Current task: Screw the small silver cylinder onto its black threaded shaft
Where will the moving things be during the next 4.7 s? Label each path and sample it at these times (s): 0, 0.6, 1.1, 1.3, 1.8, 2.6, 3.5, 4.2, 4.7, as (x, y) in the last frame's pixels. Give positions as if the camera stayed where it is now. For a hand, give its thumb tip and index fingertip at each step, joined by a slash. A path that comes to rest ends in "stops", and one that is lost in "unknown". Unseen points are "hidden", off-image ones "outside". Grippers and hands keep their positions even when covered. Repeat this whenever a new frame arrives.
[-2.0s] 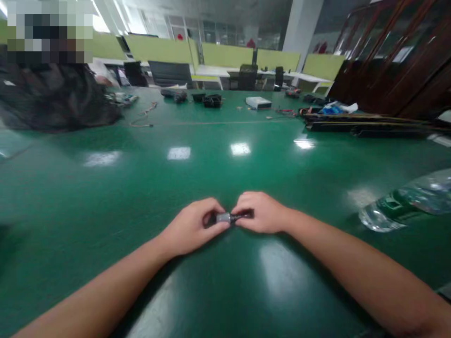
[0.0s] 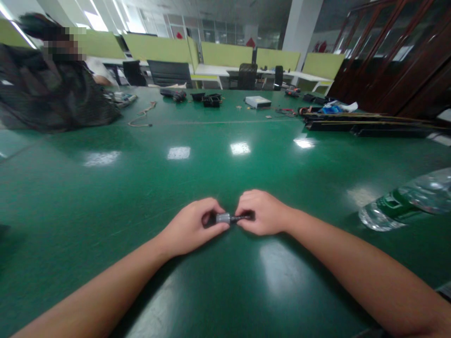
small metal threaded cylinder: (237, 218) (252, 207) (248, 214) (236, 217) (234, 217) (233, 218) (235, 218) (251, 212) (234, 217)
right hand: (240, 223)/(240, 221) (255, 210)/(255, 209) (250, 217)/(248, 218) (240, 224)/(238, 221) (239, 221)/(233, 219) (236, 223)/(233, 221) (237, 224)/(237, 221) (254, 216)/(253, 216) (239, 225)/(234, 219)

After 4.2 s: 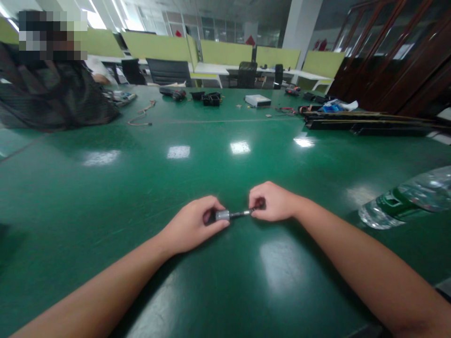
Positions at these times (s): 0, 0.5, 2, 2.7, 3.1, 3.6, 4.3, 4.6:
small metal threaded cylinder: (252, 210) (235, 215) (235, 217) (244, 214) (252, 211) (239, 215) (232, 215) (232, 215)
right hand: (254, 214)/(253, 214) (239, 224)/(234, 218) (239, 222)/(237, 220) (247, 218)/(248, 217) (254, 215)/(254, 213) (239, 223)/(241, 218) (235, 220)/(231, 217) (235, 222)/(230, 218)

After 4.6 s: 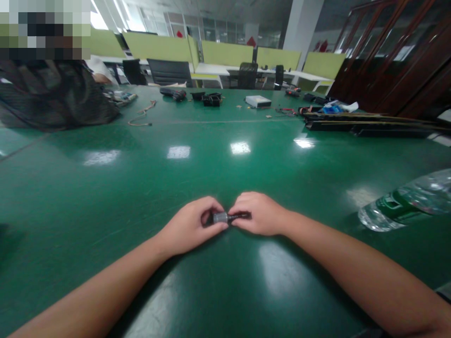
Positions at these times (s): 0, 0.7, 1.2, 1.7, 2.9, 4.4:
small metal threaded cylinder: (230, 217) (230, 219) (234, 217) (233, 218) (254, 214) (233, 220)
right hand: (234, 223)/(229, 220) (233, 224)/(231, 221) (237, 229)/(235, 222) (236, 225)/(230, 220) (256, 219)/(253, 218) (237, 226)/(231, 222)

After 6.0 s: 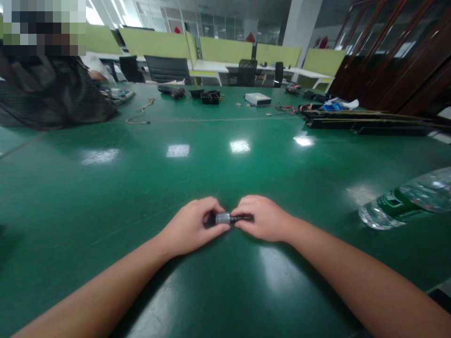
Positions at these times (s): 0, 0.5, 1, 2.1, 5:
small metal threaded cylinder: (233, 219) (235, 218) (243, 217) (237, 218) (237, 216)
right hand: (236, 224)/(231, 220) (237, 225)/(235, 221) (247, 223)/(243, 221) (243, 223)/(233, 220) (241, 222)/(235, 218)

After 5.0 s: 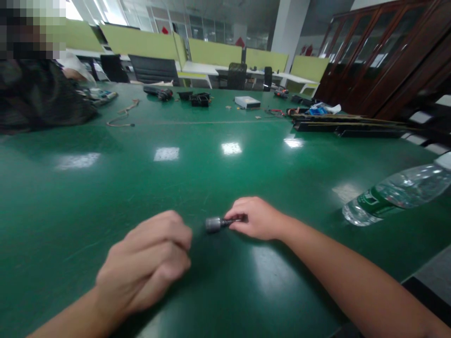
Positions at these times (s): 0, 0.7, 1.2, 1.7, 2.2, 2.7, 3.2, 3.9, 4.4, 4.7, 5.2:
small metal threaded cylinder: (227, 222) (224, 224) (225, 222) (244, 216) (228, 219) (223, 225) (224, 224) (228, 224) (234, 222) (246, 213) (226, 222)
right hand: (231, 227)/(225, 223) (227, 229)/(222, 224) (229, 227)/(224, 225) (248, 220)/(243, 218) (231, 226)/(227, 221) (227, 230)/(221, 224) (228, 229)/(223, 226) (230, 231)/(228, 226) (237, 227)/(236, 224) (247, 219)/(244, 217) (232, 228)/(226, 223)

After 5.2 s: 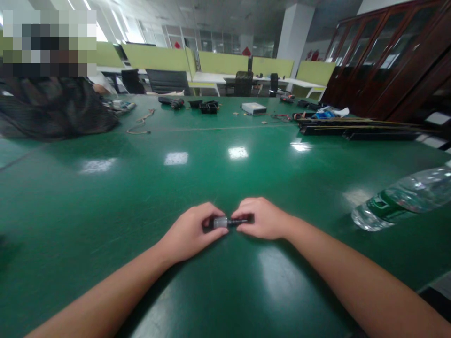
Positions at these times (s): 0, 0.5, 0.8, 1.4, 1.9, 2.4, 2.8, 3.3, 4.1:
small metal threaded cylinder: (235, 222) (234, 222) (231, 223) (232, 222) (234, 222) (234, 221) (256, 216) (232, 223) (231, 223)
right hand: (240, 227)/(234, 222) (238, 227)/(232, 223) (235, 230)/(230, 223) (236, 230)/(232, 225) (236, 228)/(235, 224) (236, 229)/(236, 225) (258, 224)/(256, 221) (237, 229)/(231, 223) (236, 228)/(230, 224)

